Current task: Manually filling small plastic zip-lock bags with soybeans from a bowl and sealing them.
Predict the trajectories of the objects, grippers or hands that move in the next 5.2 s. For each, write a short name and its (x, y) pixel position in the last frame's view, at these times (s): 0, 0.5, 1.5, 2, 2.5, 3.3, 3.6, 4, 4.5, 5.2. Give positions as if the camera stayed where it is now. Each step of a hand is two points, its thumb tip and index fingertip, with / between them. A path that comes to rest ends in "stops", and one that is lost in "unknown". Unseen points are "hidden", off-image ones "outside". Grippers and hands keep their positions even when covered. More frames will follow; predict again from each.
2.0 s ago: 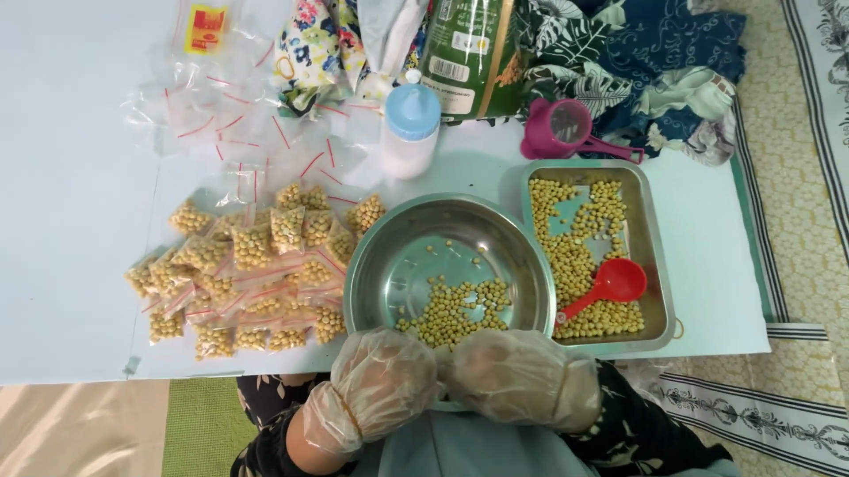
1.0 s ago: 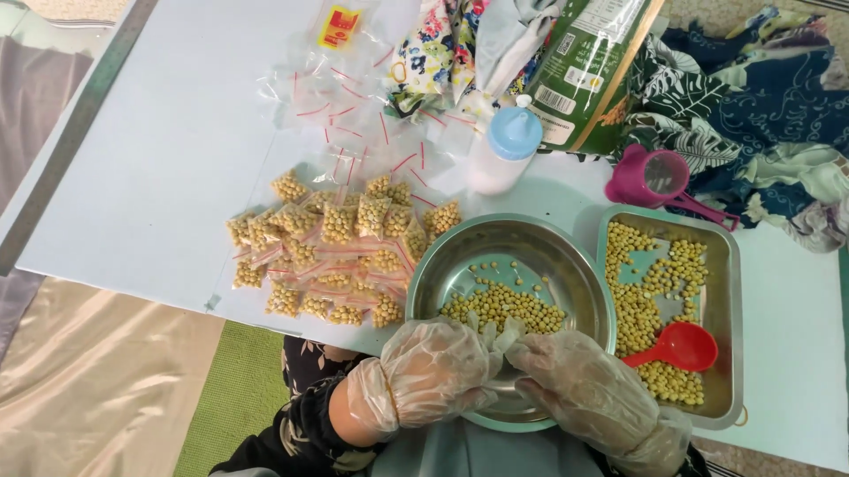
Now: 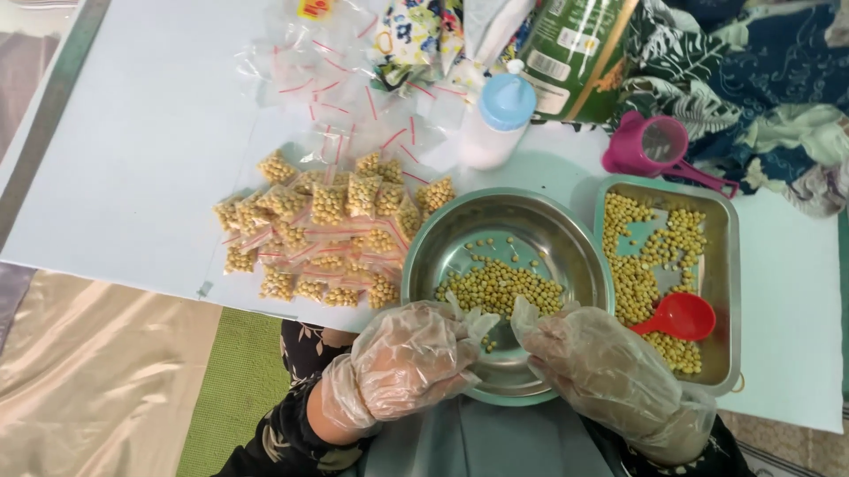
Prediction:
small clear zip-lock bag: hidden hidden (392, 164) (475, 236) (558, 278) (489, 276) (483, 275) (489, 281) (492, 291) (506, 313)
left hand: (469, 373)/(475, 348) (403, 320)/(396, 275) (375, 234)/(344, 189) (471, 280)/(486, 216) (536, 327)/(539, 280) (496, 298)/(490, 252) (502, 298)/(484, 245) (514, 306)/(493, 251) (507, 314)/(495, 254) (516, 341)/(521, 284)
right hand: (533, 358)/(511, 315) (455, 245)/(451, 217) (391, 168)/(401, 165) (482, 245)/(494, 243) (579, 302)/(569, 299) (543, 319)/(535, 265) (521, 311)/(501, 265) (493, 303)/(480, 279) (515, 383)/(499, 360) (506, 352)/(517, 315)

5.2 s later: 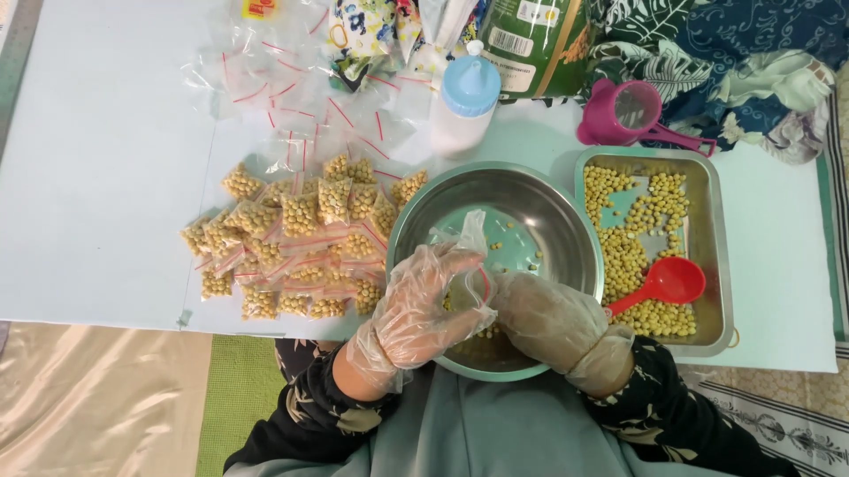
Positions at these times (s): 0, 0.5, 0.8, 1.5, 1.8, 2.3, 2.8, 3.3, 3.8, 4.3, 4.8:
left hand: (487, 313)/(483, 256) (492, 316)/(493, 263) (494, 322)/(492, 258) (490, 288)/(489, 260) (489, 295)/(494, 256) (488, 303)/(497, 262) (487, 305)/(497, 266) (487, 299)/(490, 260) (486, 284)/(480, 249) (488, 290)/(482, 248) (488, 298)/(479, 254)
right hand: (489, 324)/(497, 286) (537, 314)/(516, 301) (522, 308)/(497, 289) (496, 357)/(492, 295) (492, 331)/(494, 298) (528, 314)/(523, 306) (506, 306)/(493, 303) (517, 330)/(523, 291) (468, 310)/(472, 268) (503, 324)/(518, 302) (500, 373)/(507, 354)

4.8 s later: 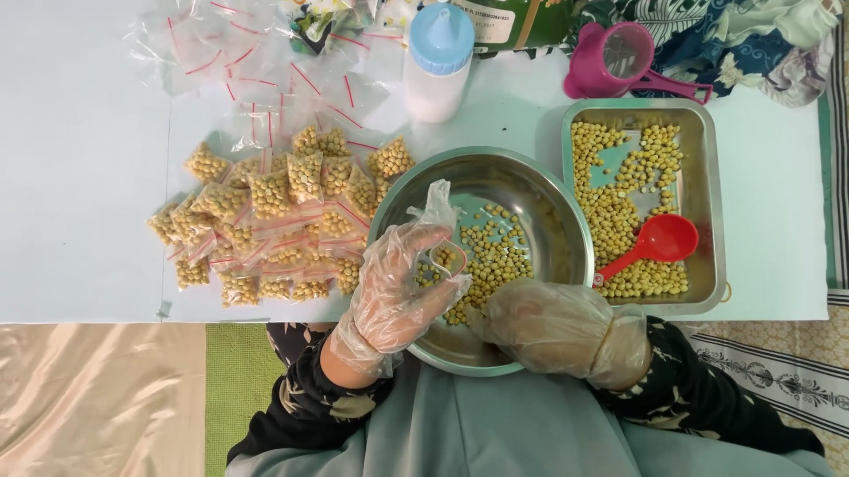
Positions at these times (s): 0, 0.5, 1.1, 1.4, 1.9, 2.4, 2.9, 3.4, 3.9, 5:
small clear zip-lock bag: (444, 261) (442, 254) (454, 274) (449, 285) (454, 291) (461, 291) (452, 288) (453, 290) (446, 284) (455, 290)
left hand: (461, 278)/(448, 232) (459, 275)/(444, 227) (460, 287)/(464, 249) (454, 296)/(462, 260) (459, 299)/(466, 259) (466, 300)/(477, 264) (463, 296)/(471, 262) (463, 299)/(469, 269) (458, 292)/(450, 260) (457, 300)/(461, 268)
right hand: (479, 350)/(486, 329) (486, 269)/(458, 212) (501, 265)/(494, 260) (524, 291)/(510, 292) (484, 298)/(470, 290) (484, 307)/(489, 270) (491, 299)/(490, 269) (481, 300)/(469, 291) (495, 318)/(465, 279) (521, 299)/(497, 282)

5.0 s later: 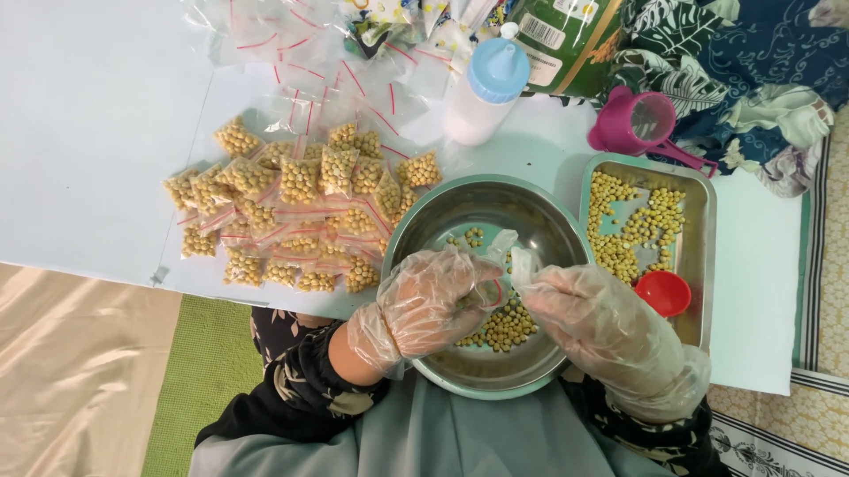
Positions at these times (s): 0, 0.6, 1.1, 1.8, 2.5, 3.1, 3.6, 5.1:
left hand: (482, 305)/(497, 274) (484, 299)/(508, 272) (486, 301)/(508, 272) (484, 302)/(503, 274) (483, 287)/(499, 251) (490, 295)/(510, 265) (488, 302)/(501, 280) (481, 295)/(511, 266)
right hand: (540, 316)/(523, 295) (498, 342)/(514, 301) (494, 334)/(506, 296) (508, 306)/(504, 298) (468, 342)/(493, 301) (513, 320)/(503, 293) (539, 315)/(525, 309) (554, 317)/(544, 310)

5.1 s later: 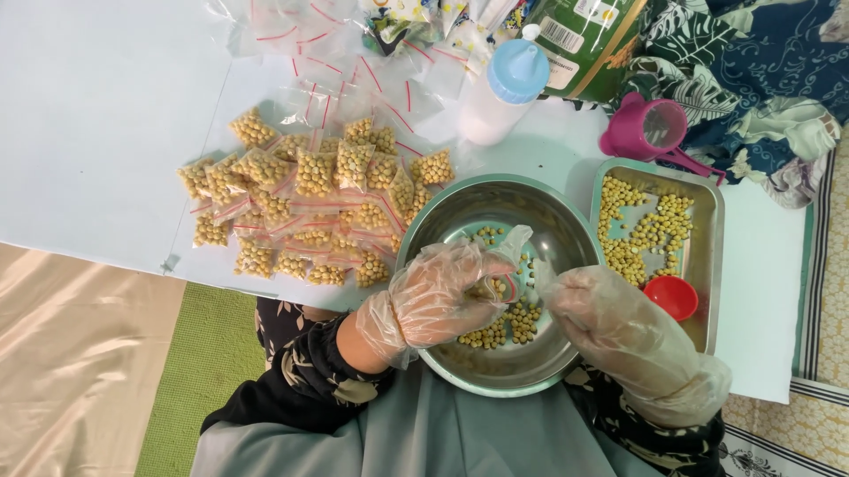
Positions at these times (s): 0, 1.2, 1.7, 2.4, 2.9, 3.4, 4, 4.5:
small clear zip-lock bag: (495, 288) (493, 290) (499, 290) (502, 295) (514, 283) (514, 281) (507, 288) (504, 288)
left hand: (487, 295)/(518, 266) (495, 303)/(504, 271) (493, 302)/(515, 272) (500, 315)/(526, 278) (497, 297)/(519, 247) (501, 311)/(518, 253) (497, 310)/(506, 276) (496, 302)/(511, 282)
right hand: (557, 318)/(548, 311) (506, 338)/(488, 320) (558, 320)/(548, 303) (537, 306)/(516, 292) (541, 300)/(539, 293) (535, 300)/(535, 299) (532, 298)/(534, 268) (511, 311)/(518, 284)

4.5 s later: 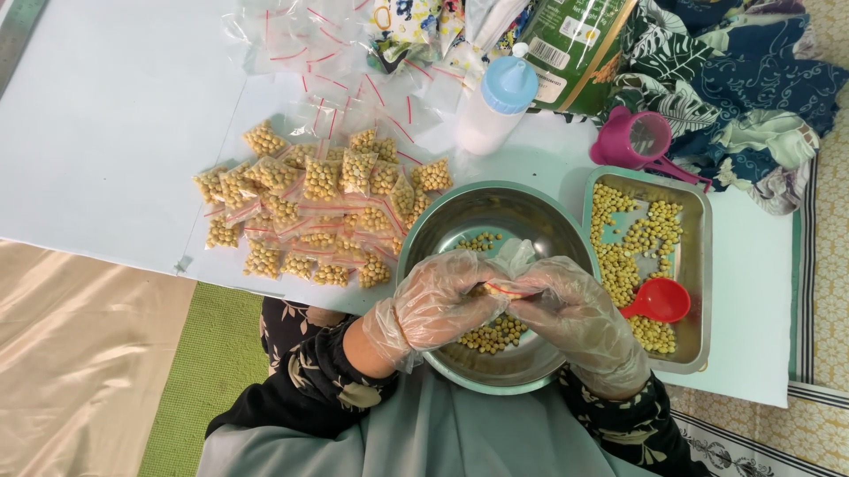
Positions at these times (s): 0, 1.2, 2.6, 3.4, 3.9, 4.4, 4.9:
small clear zip-lock bag: (503, 290) (503, 299) (508, 306) (500, 301) (497, 309) (504, 306) (500, 299)
left hand: (496, 302)/(509, 284) (504, 297)/(506, 300) (497, 300)/(509, 305) (496, 296)/(501, 300) (494, 299)/(498, 305) (495, 296)/(502, 303) (495, 288)/(502, 290)
right hand: (511, 313)/(517, 287) (514, 313)/(518, 303) (499, 312)/(509, 302) (502, 314)/(508, 301) (501, 311)/(505, 308) (507, 307)/(507, 303) (510, 299)/(509, 292)

